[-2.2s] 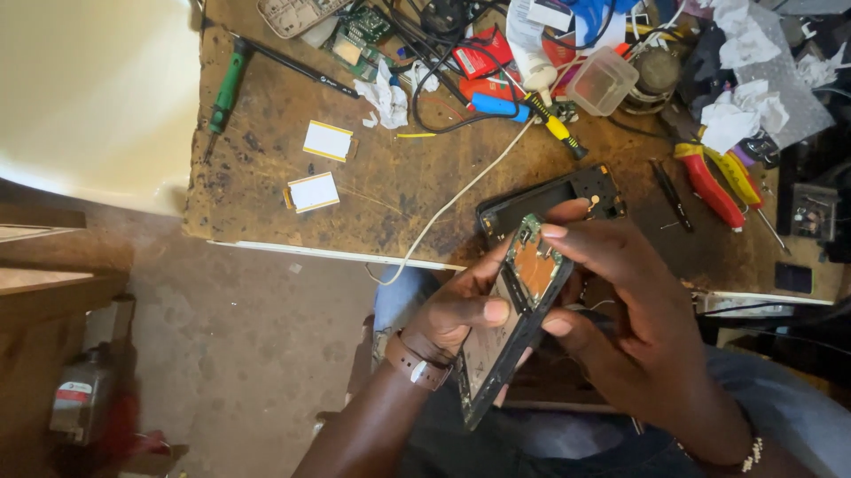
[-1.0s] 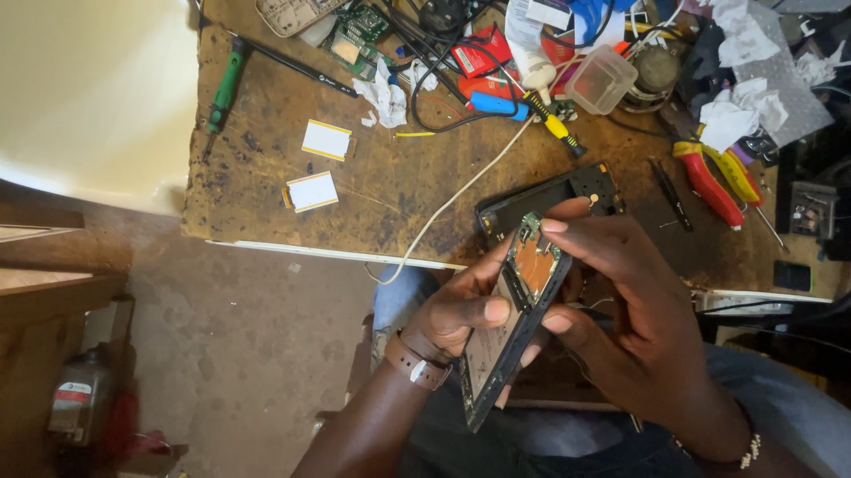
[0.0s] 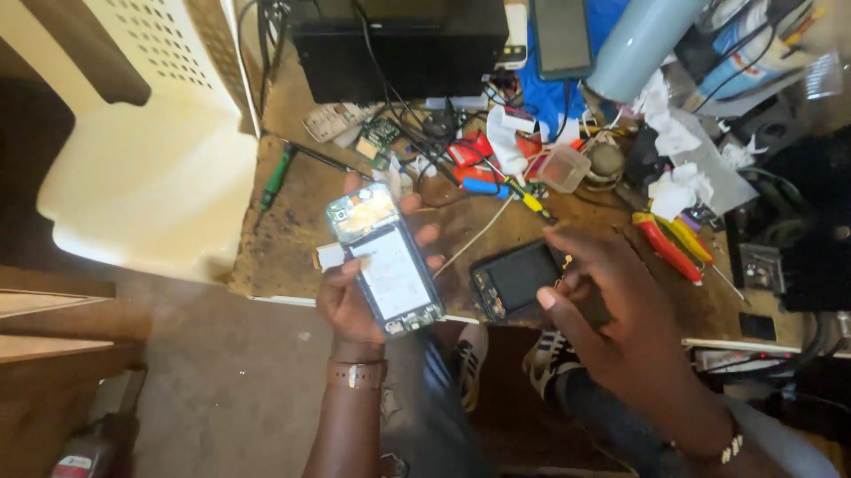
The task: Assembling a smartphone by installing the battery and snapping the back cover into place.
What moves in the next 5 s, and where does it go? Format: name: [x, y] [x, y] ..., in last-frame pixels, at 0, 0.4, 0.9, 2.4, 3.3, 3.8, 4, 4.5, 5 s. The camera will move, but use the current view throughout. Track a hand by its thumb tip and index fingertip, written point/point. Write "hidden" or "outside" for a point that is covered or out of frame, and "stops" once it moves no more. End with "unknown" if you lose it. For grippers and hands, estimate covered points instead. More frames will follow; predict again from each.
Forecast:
black smartphone with open back: [384, 260] [346, 251] [338, 241] [335, 223] [330, 221] [329, 213] [332, 212] [340, 212] [329, 204]
black charging cable: [436, 166] [436, 166] [450, 126] [407, 262] [401, 256] [401, 251] [404, 251] [418, 243] [424, 272]
left hand: [358, 265]/[355, 182] [327, 258]/[352, 198] [289, 247]/[337, 196] [313, 226]/[292, 205] [311, 221]/[289, 200] [314, 216]/[272, 181] [322, 220]/[275, 181] [333, 221]/[277, 184] [308, 217]/[286, 186]
right hand: [550, 288]/[549, 232] [526, 165]/[516, 150] [447, 134]/[456, 118] [404, 268]/[394, 252] [400, 265]/[396, 249] [402, 263]/[406, 256] [401, 262]/[406, 259] [418, 254]/[416, 253] [478, 227]/[463, 177]

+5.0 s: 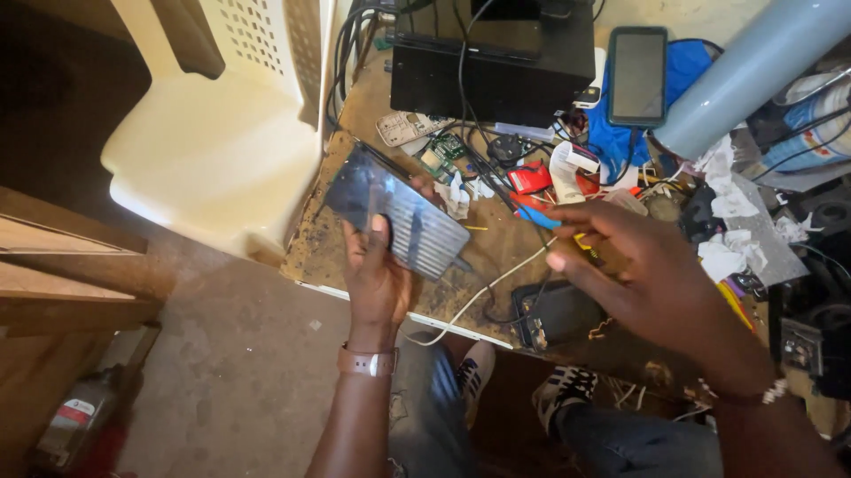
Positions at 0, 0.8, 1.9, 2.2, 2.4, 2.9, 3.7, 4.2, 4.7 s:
black smartphone with open back: [398, 211] [358, 207] [497, 261] [483, 253] stops
black charging cable: [487, 295] [431, 305] [492, 357] [482, 353] stops
left hand: [379, 222]/[358, 187] [344, 219]/[345, 179] [446, 258]/[477, 218] [418, 247]/[465, 206] [409, 248]/[457, 205] stops
right hand: [553, 262]/[542, 211] [539, 288]/[521, 248] [555, 298]/[539, 259] [556, 280]/[532, 258] [543, 281]/[526, 255] [534, 289]/[524, 260] stops

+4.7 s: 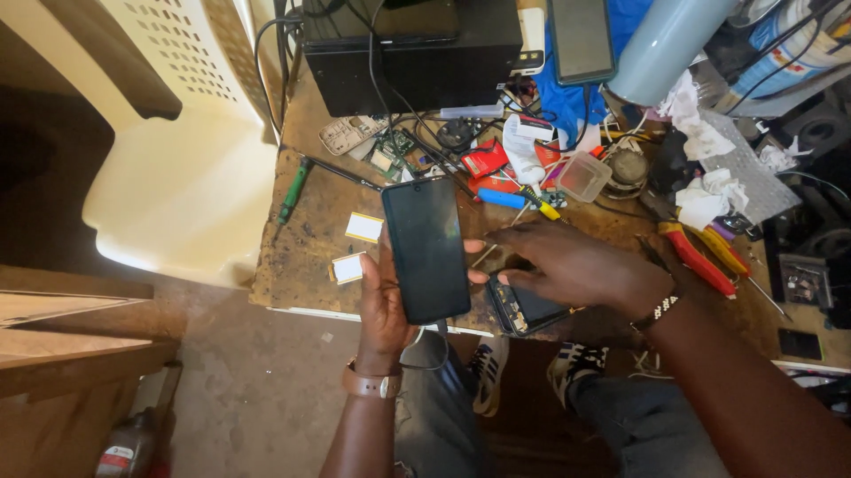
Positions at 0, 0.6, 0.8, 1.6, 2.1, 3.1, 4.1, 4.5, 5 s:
black smartphone with open back: [427, 250] [426, 252] [426, 252] [428, 260] [430, 260] [459, 267] [463, 251] stops
black charging cable: [444, 348] [441, 348] [440, 348] [436, 348] [436, 348] [354, 328] [371, 327] stops
left hand: [355, 261]/[399, 203] [361, 259]/[412, 204] [360, 260]/[412, 205] [366, 255]/[429, 212] [368, 260]/[422, 212] [491, 322]/[422, 221] [467, 278]/[467, 263] stops
right hand: [498, 277]/[484, 244] [494, 277]/[484, 243] [498, 277]/[487, 244] [495, 277]/[490, 244] [493, 276]/[484, 244] [475, 306]/[443, 200] [497, 218]/[482, 201] [498, 218]/[480, 199] [492, 217]/[496, 192]

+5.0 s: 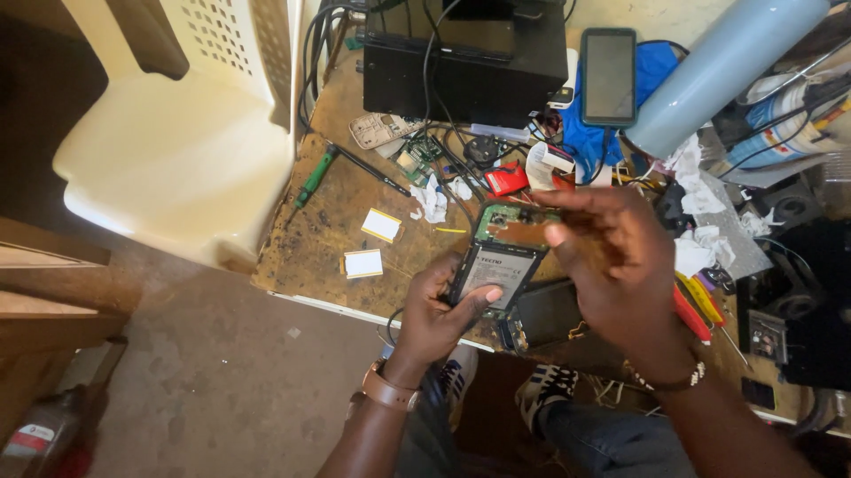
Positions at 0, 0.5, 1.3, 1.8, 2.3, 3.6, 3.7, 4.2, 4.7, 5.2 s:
right hand: [547, 232]/[553, 210] [524, 248]/[517, 220] [526, 240]/[522, 209] [523, 243]/[519, 213] [523, 244]/[519, 215] [523, 242]/[521, 214] [523, 243]/[520, 213] [524, 238]/[516, 211] [525, 238]/[516, 207] [524, 238]/[516, 196]

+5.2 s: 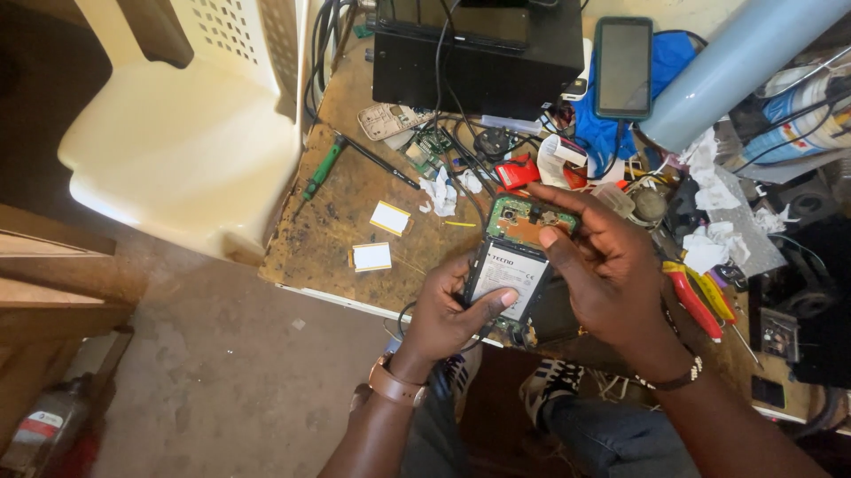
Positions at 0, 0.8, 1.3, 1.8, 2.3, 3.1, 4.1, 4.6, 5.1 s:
black smartphone with open back: [519, 264] [388, 231] [395, 235] [392, 233] [378, 232] [441, 233] [474, 258] stops
black charging cable: [402, 317] [435, 318] [436, 313] [434, 313] [428, 313] hidden hidden hidden hidden
left hand: [513, 291]/[510, 261] [350, 248]/[426, 193] [341, 246]/[399, 206] [342, 242]/[396, 204] [325, 228]/[380, 193] [442, 246]/[427, 186] [469, 258]/[478, 234] stops
right hand: [541, 234]/[533, 191] [495, 282]/[479, 253] [440, 315]/[438, 314] [435, 317]/[428, 309] [428, 320]/[425, 313] [475, 281]/[480, 248] [518, 250]/[508, 235] [515, 248]/[498, 225] [504, 260]/[489, 251]

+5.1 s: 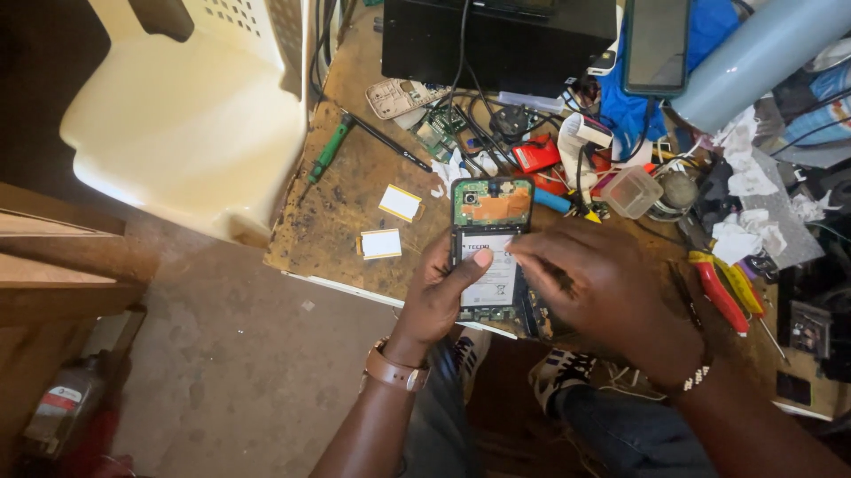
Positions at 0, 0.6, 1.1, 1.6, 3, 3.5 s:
black smartphone with open back: [491, 251] [487, 257] [479, 272] [476, 269] [485, 264] [464, 266]
left hand: [485, 251]/[498, 224] [479, 253]/[493, 226] [479, 250]/[485, 221] [478, 251]/[479, 220] [477, 252]/[485, 216] [450, 254]/[487, 234]
right hand: [522, 250]/[507, 240] [528, 258]/[502, 251] [522, 274]/[498, 261] [520, 260]/[505, 246] [517, 246]/[517, 231] [613, 440]/[614, 377]

